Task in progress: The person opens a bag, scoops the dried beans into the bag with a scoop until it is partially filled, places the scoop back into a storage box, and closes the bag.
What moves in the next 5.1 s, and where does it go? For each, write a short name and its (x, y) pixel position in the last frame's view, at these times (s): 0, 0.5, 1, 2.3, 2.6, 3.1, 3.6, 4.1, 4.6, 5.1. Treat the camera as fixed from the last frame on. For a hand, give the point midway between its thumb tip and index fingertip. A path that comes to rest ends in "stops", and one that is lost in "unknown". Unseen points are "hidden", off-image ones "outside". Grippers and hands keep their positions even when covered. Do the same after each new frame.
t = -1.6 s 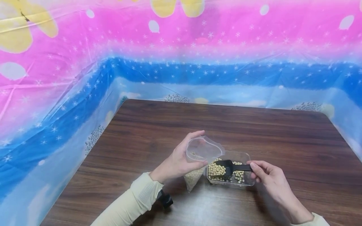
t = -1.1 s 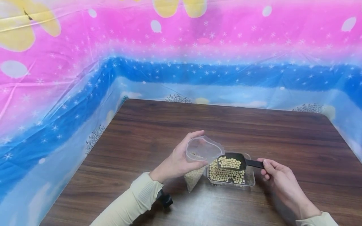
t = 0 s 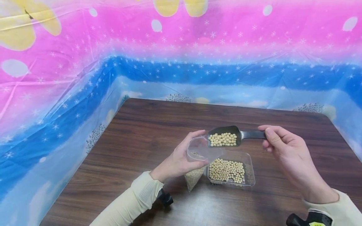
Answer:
black plastic scoop: (232, 136) (227, 139) (243, 139) (242, 169) (229, 168) (232, 167) (243, 160) (254, 148) (236, 142) (227, 143)
right hand: (256, 129) (249, 131) (263, 133) (248, 157) (242, 162) (246, 161) (259, 156) (273, 146) (259, 137) (250, 136)

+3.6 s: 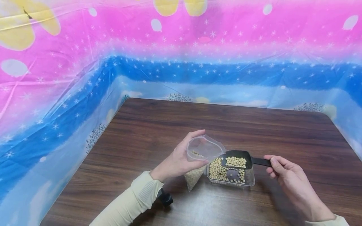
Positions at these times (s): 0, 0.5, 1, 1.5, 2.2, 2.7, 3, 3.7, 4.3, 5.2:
black plastic scoop: (243, 159) (254, 148) (236, 141) (227, 143) (245, 133) (247, 164) (238, 161) (228, 163) (243, 157) (238, 138)
right hand: (259, 156) (273, 146) (259, 137) (249, 136) (265, 131) (244, 153) (244, 151) (242, 156) (257, 152) (262, 133)

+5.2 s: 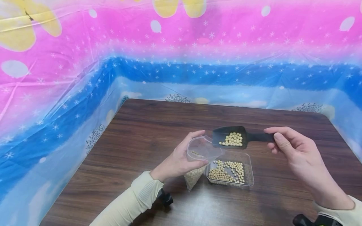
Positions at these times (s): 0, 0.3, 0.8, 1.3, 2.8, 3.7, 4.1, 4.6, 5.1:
black plastic scoop: (238, 137) (229, 140) (231, 142) (247, 165) (230, 168) (248, 139) (238, 132) (234, 135) (253, 148)
right hand: (261, 133) (254, 134) (257, 134) (250, 152) (245, 160) (269, 138) (265, 130) (261, 130) (266, 136)

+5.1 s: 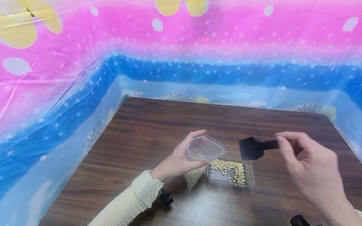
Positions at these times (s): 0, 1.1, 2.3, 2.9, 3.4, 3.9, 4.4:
clear plastic zip bag: (200, 161) (200, 161) (200, 160) (199, 160) (200, 160) (197, 158) (189, 158)
black plastic scoop: (255, 148) (229, 162) (248, 140) (237, 127) (229, 131) (244, 138) (232, 164)
left hand: (202, 146) (203, 146) (202, 146) (202, 146) (202, 145) (199, 144) (189, 139)
right hand: (268, 137) (244, 151) (267, 140) (267, 125) (259, 127) (269, 135) (249, 153)

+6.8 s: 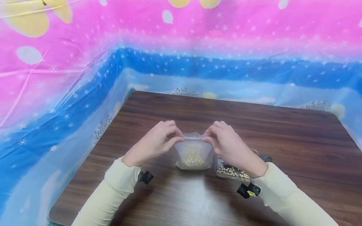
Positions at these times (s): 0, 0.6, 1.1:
right hand: (200, 138) (192, 142) unknown

